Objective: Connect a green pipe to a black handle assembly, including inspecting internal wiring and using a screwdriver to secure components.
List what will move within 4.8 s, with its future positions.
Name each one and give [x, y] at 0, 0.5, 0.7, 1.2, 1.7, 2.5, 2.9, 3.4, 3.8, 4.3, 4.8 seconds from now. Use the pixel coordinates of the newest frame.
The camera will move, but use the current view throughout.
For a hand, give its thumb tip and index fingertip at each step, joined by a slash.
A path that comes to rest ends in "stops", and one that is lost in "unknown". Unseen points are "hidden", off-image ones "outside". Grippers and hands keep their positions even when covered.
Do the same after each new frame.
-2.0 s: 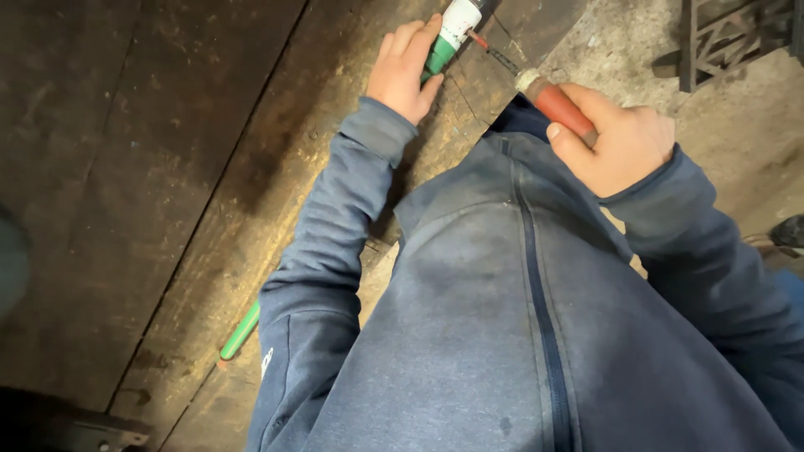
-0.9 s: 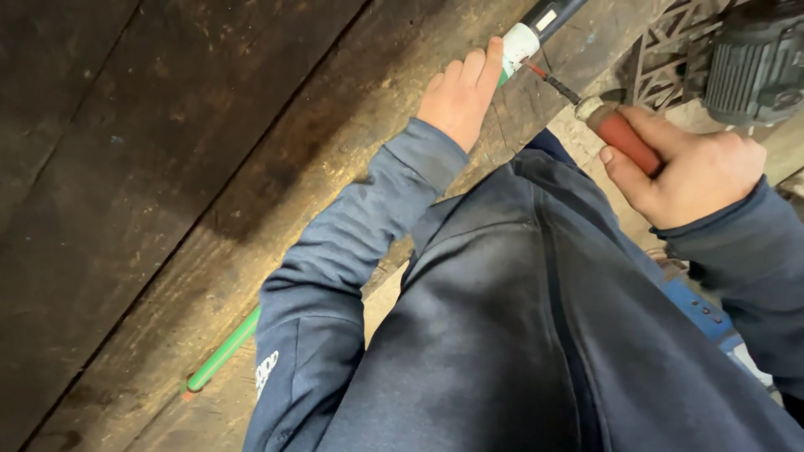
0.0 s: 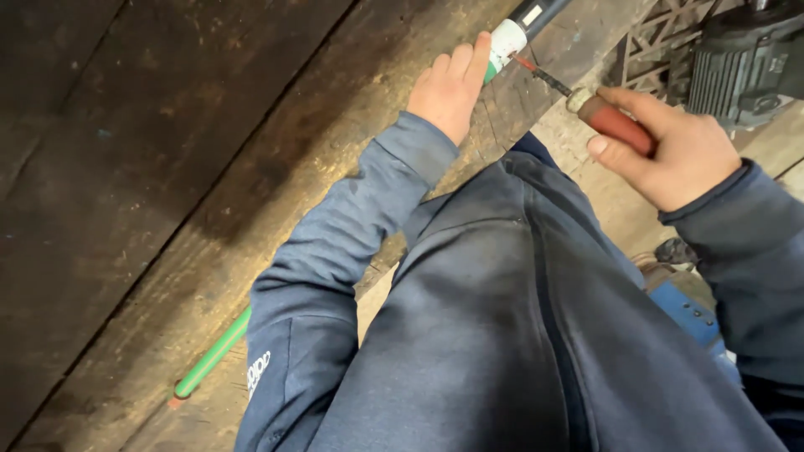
red-handled screwdriver: [588, 107] [569, 118] [585, 113] [581, 106] [583, 105] [583, 109] [574, 93] [572, 94] [589, 95] [566, 97] [580, 103]
right hand: [594, 150]/[608, 95] [595, 153]/[565, 122] [595, 145]/[599, 101] [617, 145]/[596, 100] [591, 140]/[595, 85] [592, 143]/[596, 99] [605, 123]/[585, 85] [613, 124]/[584, 81] [612, 121]/[614, 71] [603, 129]/[573, 97] [607, 131]/[596, 112]

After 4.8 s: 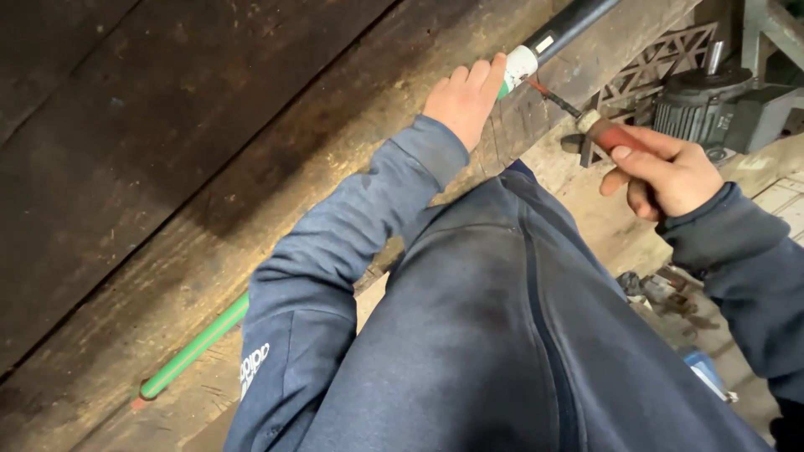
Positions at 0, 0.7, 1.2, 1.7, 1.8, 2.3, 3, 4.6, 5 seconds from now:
red-handled screwdriver: [594, 126] [587, 130] [593, 123] [602, 122] [599, 123] [634, 119] [643, 139] [585, 169] [540, 78]
green pipe with black handle: [509, 82] [505, 78] [503, 77] [509, 75] [512, 76] [549, 71] [531, 70] [452, 151] [452, 151]
left hand: [480, 101]/[500, 53] [473, 99]/[495, 48] [474, 98]/[495, 49] [483, 104]/[505, 47] [486, 106]/[509, 46] [528, 95]/[569, 51] [523, 90]/[535, 83] unknown
right hand: [620, 153]/[607, 135] [602, 160]/[609, 121] [612, 150]/[625, 111] [613, 158]/[632, 123] [627, 152]/[622, 132] [650, 162]/[646, 149] [664, 172]/[662, 166] [634, 145]/[627, 141] [601, 61]/[596, 58]

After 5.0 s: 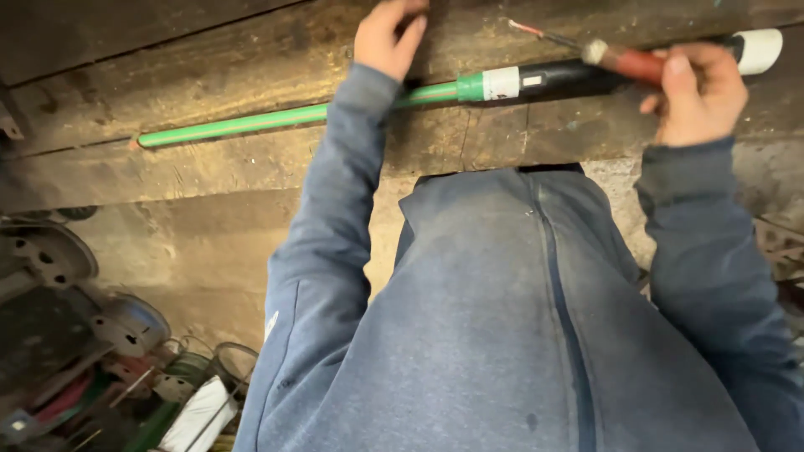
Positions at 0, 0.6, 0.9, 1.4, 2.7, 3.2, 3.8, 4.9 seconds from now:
red-handled screwdriver: [608, 56] [555, 17] [560, 84] stops
green pipe with black handle: [471, 88] [482, 90] [471, 116] [445, 162] [438, 171] [443, 174] [400, 162] [411, 169]
white end cap: [759, 51] [760, 44] [747, 65] [717, 114] [696, 168] [684, 193] [688, 145] [652, 175]
left hand: [424, 19]/[418, 6] [422, 113]/[417, 86] [411, 142]/[409, 116] [394, 182]/[394, 155] [370, 171]/[369, 165] [407, 168]/[402, 166] [377, 178]/[363, 162] [406, 177]/[406, 154]
right hand: [681, 59]/[681, 55] [555, 47]/[558, 32] [484, 146]/[473, 96] [450, 184]/[454, 160] [449, 196]/[456, 171] [448, 195]/[454, 170] [503, 180]/[511, 129] [503, 191]/[518, 163]

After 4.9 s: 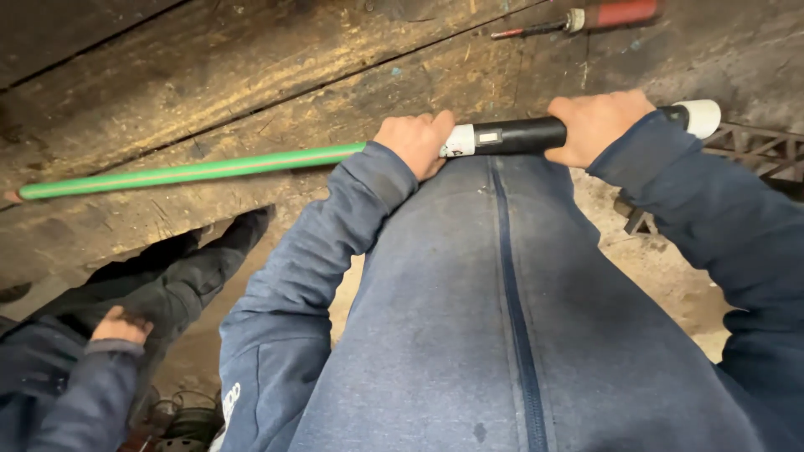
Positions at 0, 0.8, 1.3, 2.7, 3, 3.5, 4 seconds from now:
green pipe with black handle: [446, 142] [427, 149] [480, 125] [663, 41] [708, 37] [736, 37] [728, 47]
white end cap: [700, 119] [737, 123] [706, 130] [793, 104] outside outside outside
left hand: [441, 151]/[440, 125] [438, 159]/[430, 142] [620, 140]/[656, 98] [710, 116]/[756, 62] [734, 116]/[780, 66] [743, 116]/[793, 63] [738, 120]/[791, 63]
right hand: [550, 154]/[563, 121] [710, 144]/[720, 83] [683, 150]/[686, 106] [791, 151]/[797, 66] [801, 141]/outside outside outside

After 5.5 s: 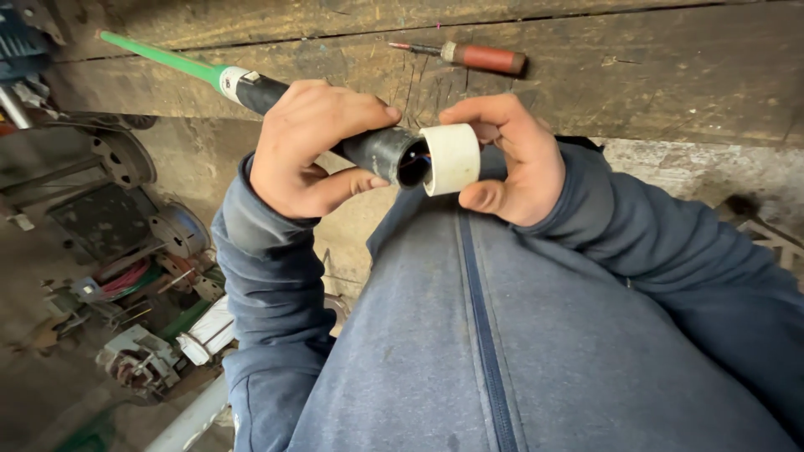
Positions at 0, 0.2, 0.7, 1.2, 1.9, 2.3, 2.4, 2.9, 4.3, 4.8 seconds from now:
green pipe with black handle: [219, 77] [218, 77] [241, 72] [243, 73] [229, 75] [241, 76] [241, 78] [245, 79] [260, 79] [257, 85]
white end cap: [450, 158] [443, 171] [441, 191] [441, 197] [440, 196] [463, 207] [461, 217] [452, 259] [456, 277] [451, 272]
left hand: [386, 187]/[387, 116] [377, 196]/[376, 123] [369, 200]/[377, 139] [366, 206]/[376, 146] [362, 201]/[372, 151] [387, 188]/[394, 156] [386, 189]/[393, 159] [391, 186]/[397, 185] [405, 208]/[401, 212] [397, 197]/[398, 204]
right hand: [470, 207]/[455, 118] [464, 222]/[452, 125] [455, 245]/[440, 144] [451, 246]/[442, 156] [455, 244]/[439, 156] [451, 238]/[468, 176] [447, 234]/[473, 192] [466, 256]/[481, 271] [453, 272]/[481, 298] [448, 260]/[479, 292]

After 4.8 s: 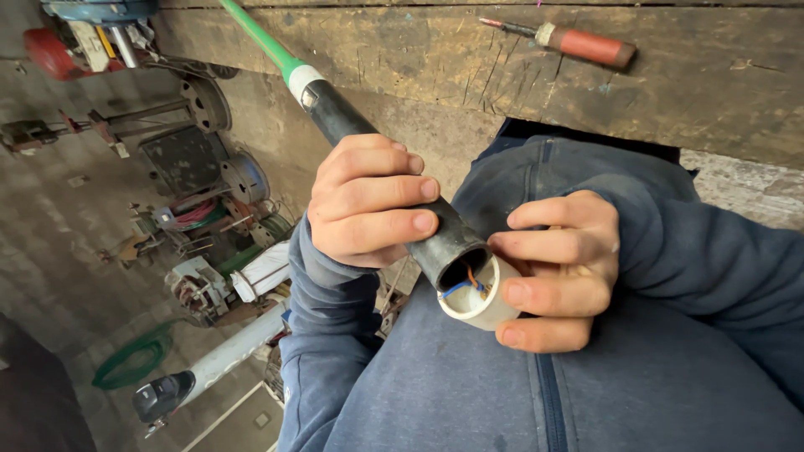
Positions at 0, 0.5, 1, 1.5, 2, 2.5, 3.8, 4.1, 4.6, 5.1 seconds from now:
green pipe with black handle: [293, 70] [299, 66] [299, 67] [300, 73] [302, 73] [305, 76] [309, 83] [309, 84] [298, 69] [322, 68]
white end cap: [481, 294] [474, 294] [473, 293] [472, 291] [467, 298] [462, 304] [563, 260] [569, 263] [570, 185] [548, 192]
left hand: [433, 203]/[430, 216] [428, 205]/[415, 210] [424, 203]/[412, 206] [413, 208]/[401, 203] [435, 205]/[363, 187] [437, 210]/[375, 190] [472, 222]/[481, 167] [473, 229]/[484, 172] [491, 183]/[505, 127] [484, 181]/[505, 145]
right hand: [481, 277]/[507, 325] [480, 277]/[507, 320] [479, 275]/[508, 316] [487, 275]/[508, 310] [483, 283]/[504, 315] [482, 289]/[502, 321] [498, 272]/[544, 210] [504, 284]/[538, 213] [540, 220]/[574, 148] [517, 204]/[544, 154]

